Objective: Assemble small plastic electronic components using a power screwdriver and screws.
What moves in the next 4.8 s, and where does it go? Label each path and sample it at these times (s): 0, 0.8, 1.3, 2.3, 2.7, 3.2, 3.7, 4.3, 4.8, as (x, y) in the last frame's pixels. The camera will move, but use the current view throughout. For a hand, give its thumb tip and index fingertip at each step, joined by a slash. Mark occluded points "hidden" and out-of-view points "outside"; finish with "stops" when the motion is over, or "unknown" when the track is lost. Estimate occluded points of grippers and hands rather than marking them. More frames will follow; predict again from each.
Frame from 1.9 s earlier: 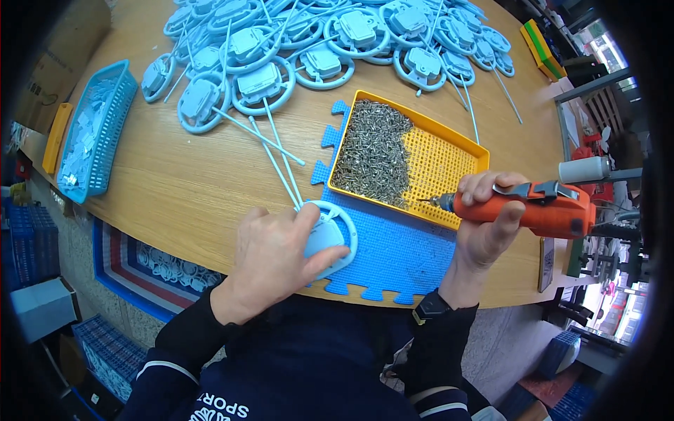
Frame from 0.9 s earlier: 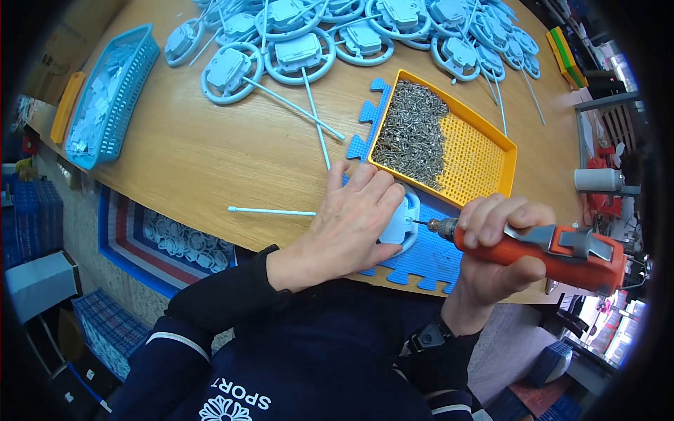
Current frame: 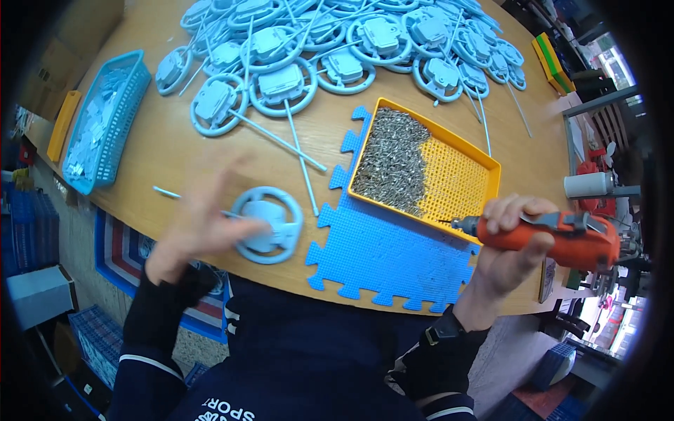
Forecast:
orange power screwdriver: (546, 236) (537, 218) (553, 195) (535, 213) (532, 209) (552, 221) (537, 228) (553, 267) (519, 290)
light blue plastic toy steering wheel: (266, 224) (215, 212) stops
light blue plastic toy steering wheel: (218, 104) (332, 241) (352, 256) (352, 256) (352, 256) (352, 256) (359, 263) (382, 254) (383, 255)
left hand: (261, 224)/(250, 158) (305, 254)/(336, 204) (418, 196)/(419, 182) (397, 235)/(400, 209) (401, 241)/(398, 213) (412, 194)/(410, 184) (375, 254)/(383, 230) (382, 272)/(389, 230) (383, 272)/(389, 234)
right hand: (549, 249)/(529, 203) (538, 232)/(516, 189) (570, 214)/(530, 156) (533, 230)/(513, 181) (534, 224)/(509, 178) (563, 250)/(536, 188) (536, 241)/(516, 201) (563, 302)/(545, 228) (506, 323)/(495, 250)

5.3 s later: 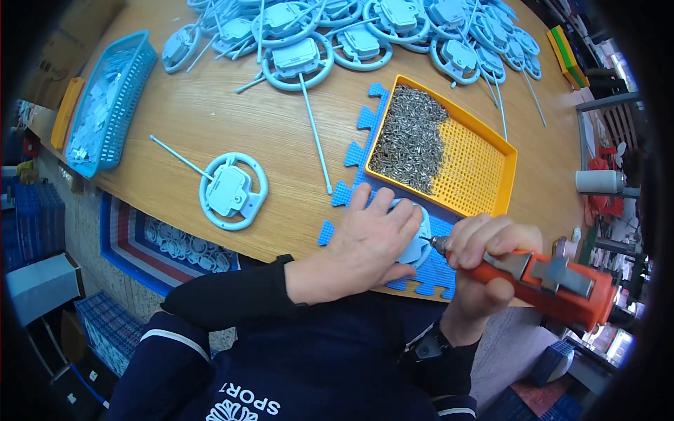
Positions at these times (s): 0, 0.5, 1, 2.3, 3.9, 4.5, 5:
orange power screwdriver: (535, 279) (571, 233) (558, 216) (545, 307) (566, 232) (561, 218) (559, 219)
light blue plastic toy steering wheel: (402, 236) (237, 186) stops
light blue plastic toy steering wheel: (297, 60) (297, 60) (307, 43) (393, 243) (304, 194) stops
light blue plastic toy steering wheel: (285, 22) (285, 22) (285, 22) (285, 22) (279, 12) (348, 223) (390, 232)
left hand: (410, 265)/(417, 218) (310, 160)/(297, 92) (313, 69)/(298, 34) (400, 260)/(397, 250) (291, 39)/(272, 10) (302, 256)/(343, 189) (360, 271)/(400, 210)
right hand: (501, 309)/(501, 242) (575, 249)/(560, 205) (558, 224)/(540, 188) (549, 363)/(535, 270) (567, 252)/(552, 203) (561, 235)/(539, 188) (560, 236)/(537, 189)

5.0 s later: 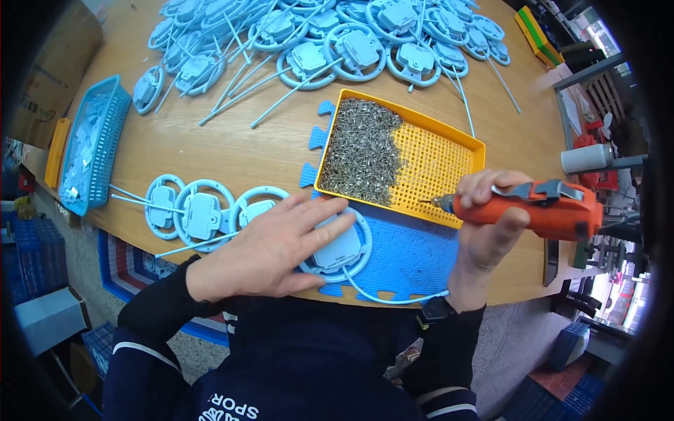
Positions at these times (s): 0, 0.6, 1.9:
orange power screwdriver: (527, 207) (434, 246) (450, 196)
light blue plastic toy steering wheel: (165, 206) (165, 206) (84, 249)
light blue plastic toy steering wheel: (335, 244) (346, 242) (122, 272)
left hand: (323, 283)/(352, 221) (346, 264)/(348, 215) (129, 277)/(120, 253)
right hand: (528, 227)/(499, 178) (405, 303)/(397, 196) (468, 215)/(430, 158)

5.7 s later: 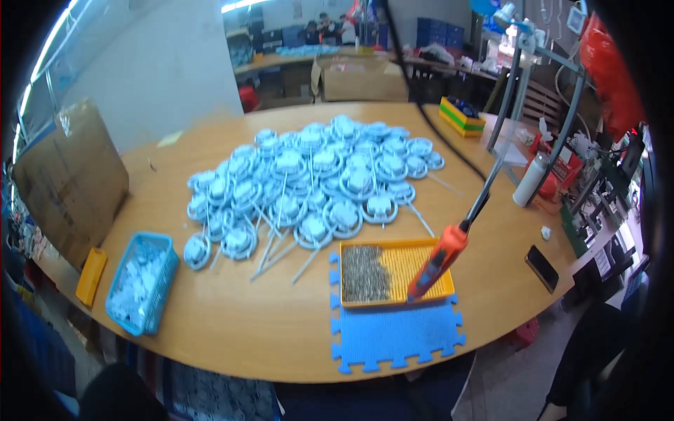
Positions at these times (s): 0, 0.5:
left hand: (265, 335)/(249, 275) (373, 296)/(366, 245)

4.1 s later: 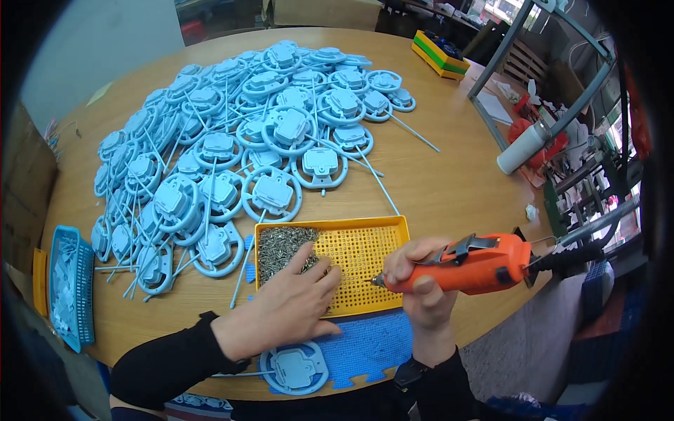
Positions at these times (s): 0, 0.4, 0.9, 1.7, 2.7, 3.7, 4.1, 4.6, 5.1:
orange power screwdriver: (461, 265) (455, 264) (452, 265) (434, 369) (447, 271) (450, 361) (402, 377) (383, 351) (443, 317)
light blue plastic toy steering wheel: (294, 367) (294, 367) (295, 367) (324, 348) (182, 340) (182, 340) (182, 340) (182, 340) hidden
light blue plastic toy steering wheel: (175, 202) (175, 202) (175, 202) (175, 202) (176, 201) (296, 355) (296, 356) (292, 356) hidden
left hand: (340, 329)/(334, 279) (330, 324)/(323, 278) (314, 397)/(305, 355) (332, 368)/(318, 333) (185, 208)/(162, 176) (308, 373)/(297, 336) (312, 374)/(300, 338) (302, 370)/(289, 334) (164, 384)/(150, 355)
right hand: (425, 284)/(416, 251) (421, 282)/(411, 250) (415, 283)/(407, 255) (371, 409)/(369, 358) (414, 293)/(402, 260) (419, 407)/(399, 342) (335, 420)/(330, 369) (329, 403)/(322, 354) (414, 367)/(395, 311)

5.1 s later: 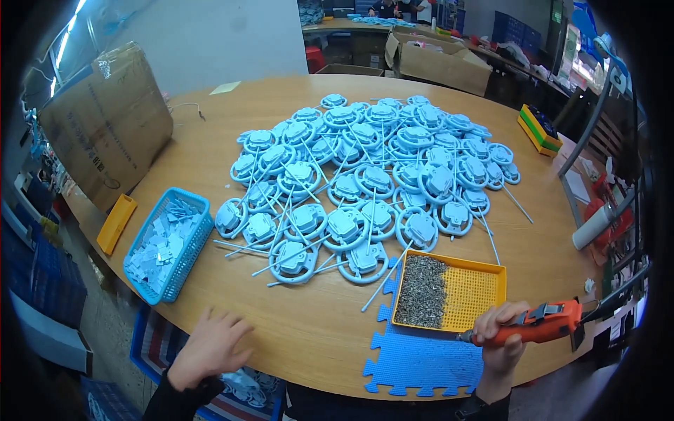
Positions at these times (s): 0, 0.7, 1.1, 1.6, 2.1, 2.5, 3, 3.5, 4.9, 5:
orange power screwdriver: (527, 325) (537, 308) (525, 301) (525, 299) (516, 353) (502, 358) (516, 356) hidden (495, 393) (497, 385)
light blue plastic toy steering wheel: (345, 227) (358, 265) (340, 293) (392, 362) (412, 355) (414, 358) (413, 351) (407, 353) (392, 359) (392, 356)
light blue plastic toy steering wheel: (363, 260) (329, 307) (304, 339) stops
left hand: (254, 361)/(252, 332) (356, 289)/(365, 249) (340, 314)/(350, 273) (377, 384)/(408, 349) (416, 375)/(417, 340) (416, 376)/(419, 342) (417, 365)/(414, 360) (416, 374)/(415, 371) (405, 380)/(400, 367) (402, 377)/(397, 359)
right hand: (515, 342)/(504, 315) (522, 317)/(514, 296) (510, 308)/(501, 291) (509, 306)/(500, 293) (486, 377)/(482, 338) (464, 376)/(462, 346) (492, 391)/(478, 354) (510, 401)/(488, 367) (472, 418)/(461, 379) (469, 414)/(457, 372)

